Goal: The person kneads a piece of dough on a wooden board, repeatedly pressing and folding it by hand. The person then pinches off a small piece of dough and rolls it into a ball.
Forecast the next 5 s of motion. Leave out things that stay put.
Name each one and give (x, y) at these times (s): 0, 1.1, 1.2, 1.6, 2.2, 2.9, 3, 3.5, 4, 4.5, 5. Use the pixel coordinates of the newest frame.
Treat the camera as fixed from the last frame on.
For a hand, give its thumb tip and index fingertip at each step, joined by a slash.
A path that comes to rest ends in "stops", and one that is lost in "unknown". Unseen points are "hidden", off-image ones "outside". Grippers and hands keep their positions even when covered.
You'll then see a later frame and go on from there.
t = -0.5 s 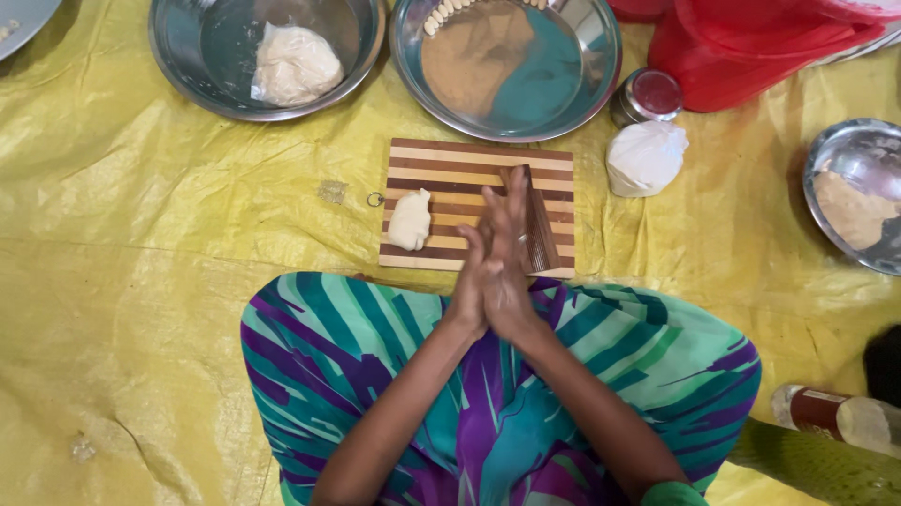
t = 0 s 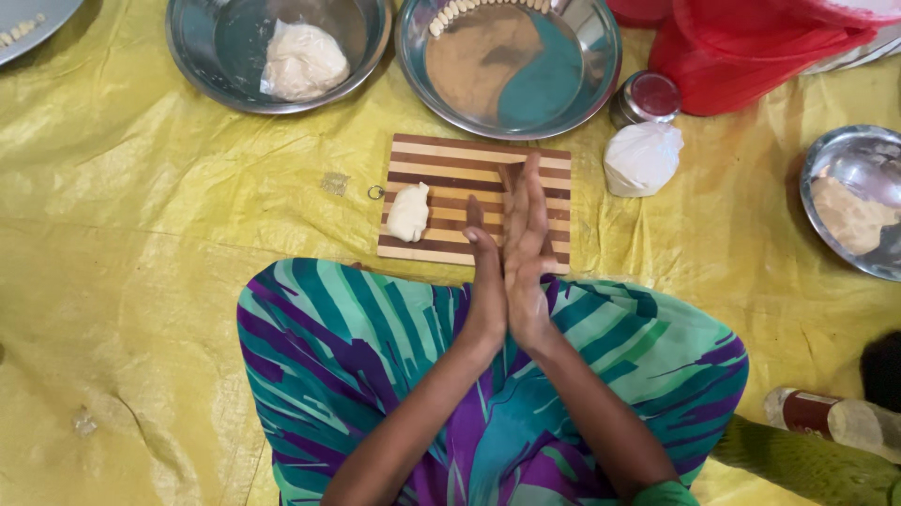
grooved dark wooden paddle: (524, 216) (524, 216) (524, 216) (524, 216) (527, 225) (508, 244) (506, 240) (512, 245) (508, 235) (509, 235) (514, 242)
small dough ball: hidden hidden (507, 280) (515, 259) (593, 230) (572, 213) (568, 217) (560, 225) (550, 221) (550, 222) (528, 223)
left hand: (466, 221)/(469, 189) (460, 197)/(459, 176) (463, 199)/(460, 178) (452, 189)/(442, 163) (535, 219)/(530, 177) (487, 276)/(462, 232) (492, 276)/(461, 240) (506, 258)/(501, 261) (511, 255)/(510, 256) (513, 255)/(508, 255) (519, 261)/(518, 264)
right hand: (543, 267)/(526, 178) (562, 241)/(533, 170) (566, 237)/(538, 164) (519, 225)/(517, 194) (599, 222)/(599, 205) (575, 212)/(572, 204) (571, 215)/(571, 209) (562, 221)/(561, 218) (549, 220)/(550, 216) (547, 220)/(548, 216) (524, 225)/(527, 215)

